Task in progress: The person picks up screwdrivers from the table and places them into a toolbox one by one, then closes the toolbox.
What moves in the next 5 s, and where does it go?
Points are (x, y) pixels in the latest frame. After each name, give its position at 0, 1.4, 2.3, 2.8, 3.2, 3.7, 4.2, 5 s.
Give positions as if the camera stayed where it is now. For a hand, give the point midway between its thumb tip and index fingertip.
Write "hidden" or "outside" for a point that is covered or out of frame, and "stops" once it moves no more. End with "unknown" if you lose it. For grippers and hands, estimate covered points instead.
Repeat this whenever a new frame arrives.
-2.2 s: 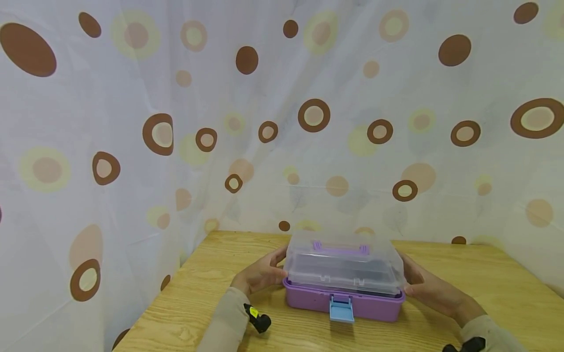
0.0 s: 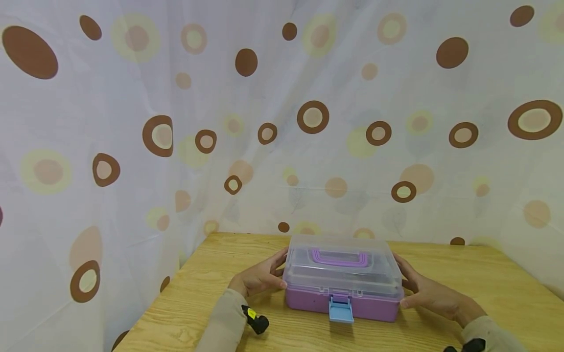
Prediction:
left hand: (298, 261) (299, 247) (336, 257) (347, 279) (345, 285) (344, 278) stops

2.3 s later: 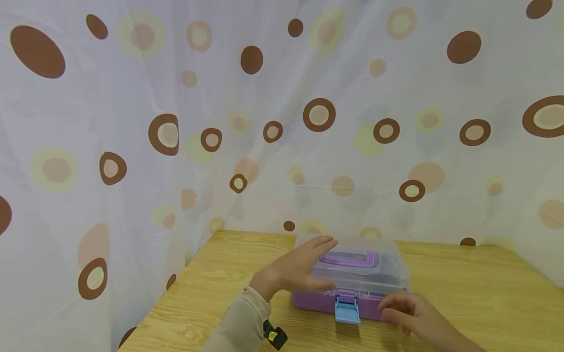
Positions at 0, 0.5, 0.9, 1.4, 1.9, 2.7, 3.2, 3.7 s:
left hand: (342, 258) (354, 280) (352, 286) (350, 279) stops
right hand: (385, 303) (366, 318) (358, 317) (358, 312) stops

